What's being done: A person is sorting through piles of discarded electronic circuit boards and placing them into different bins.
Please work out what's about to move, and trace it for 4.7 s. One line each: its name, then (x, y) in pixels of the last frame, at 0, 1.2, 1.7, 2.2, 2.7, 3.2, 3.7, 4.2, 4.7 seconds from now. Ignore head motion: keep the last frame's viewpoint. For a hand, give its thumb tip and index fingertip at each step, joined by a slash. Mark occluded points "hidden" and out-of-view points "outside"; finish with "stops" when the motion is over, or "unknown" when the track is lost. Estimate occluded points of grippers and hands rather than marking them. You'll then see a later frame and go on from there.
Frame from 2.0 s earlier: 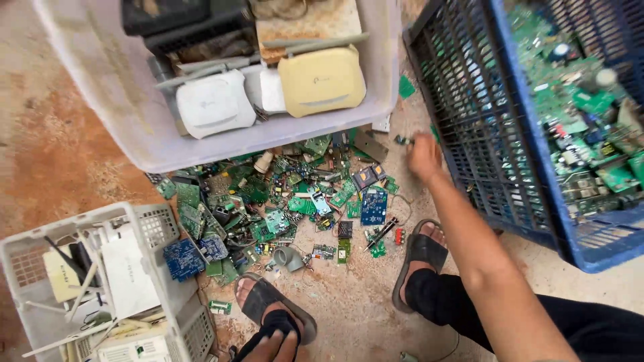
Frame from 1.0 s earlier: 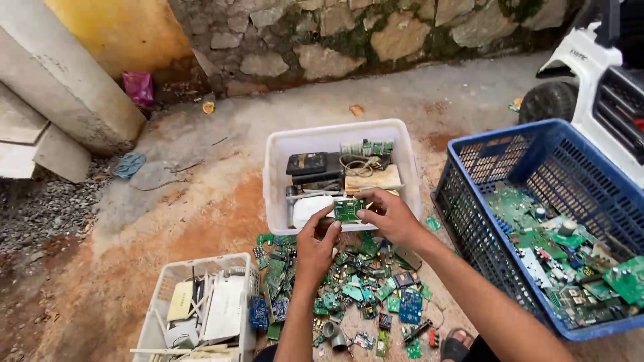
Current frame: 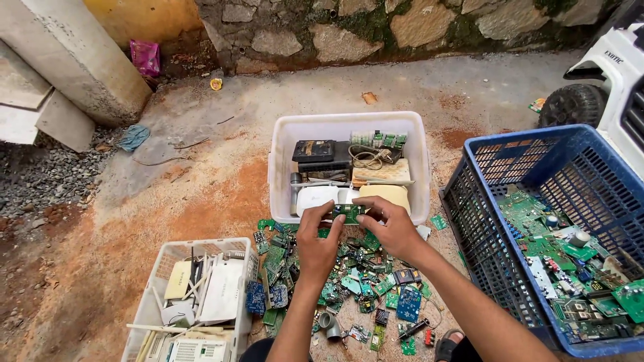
small green circuit board: (348, 212) (349, 218) (347, 210) (340, 219) (344, 215) (344, 221) (345, 214) (342, 224) (344, 222)
left hand: (340, 214)/(333, 200) (336, 219)/(340, 211) (339, 220)/(326, 212) (334, 220)/(339, 205) (333, 222)/(331, 212) (326, 224)/(332, 221) (336, 222)/(329, 211) (335, 225)/(347, 209) (333, 224)/(334, 227)
right hand: (358, 217)/(354, 198) (359, 220)/(352, 203) (356, 216)/(349, 204) (349, 224)/(349, 207) (358, 216)/(360, 208) (363, 221)/(363, 227) (359, 215)/(361, 200) (330, 244)/(324, 239) (358, 221)/(356, 205)

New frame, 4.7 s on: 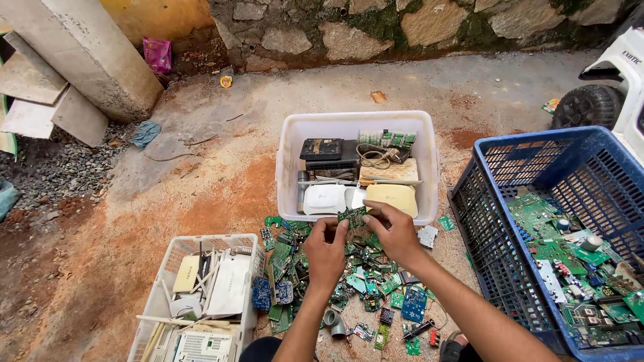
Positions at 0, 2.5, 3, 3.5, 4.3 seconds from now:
small green circuit board: (352, 217) (351, 187) stops
white-grey circuit breaker with blue switch: (428, 236) (406, 253) (356, 228) (345, 200) (354, 203)
left hand: (341, 219)/(342, 222) (350, 332)/(344, 316) (345, 247)/(336, 216) (331, 209)/(332, 205) (345, 212)/(340, 205)
right hand: (366, 217)/(365, 201) (416, 259)/(413, 260) (374, 215)/(374, 226) (368, 195)/(363, 194) (368, 213)/(374, 194)

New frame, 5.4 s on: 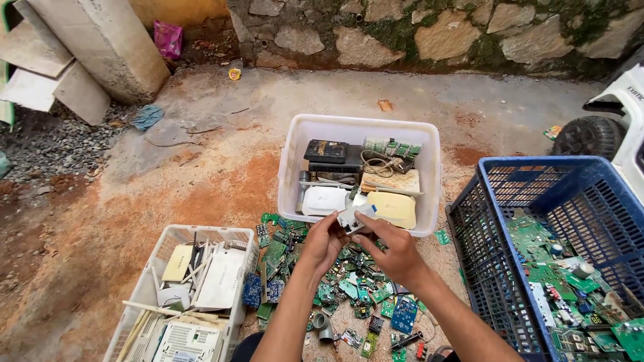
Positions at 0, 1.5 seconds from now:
right hand: (355, 237)/(353, 212) (373, 226)/(378, 205)

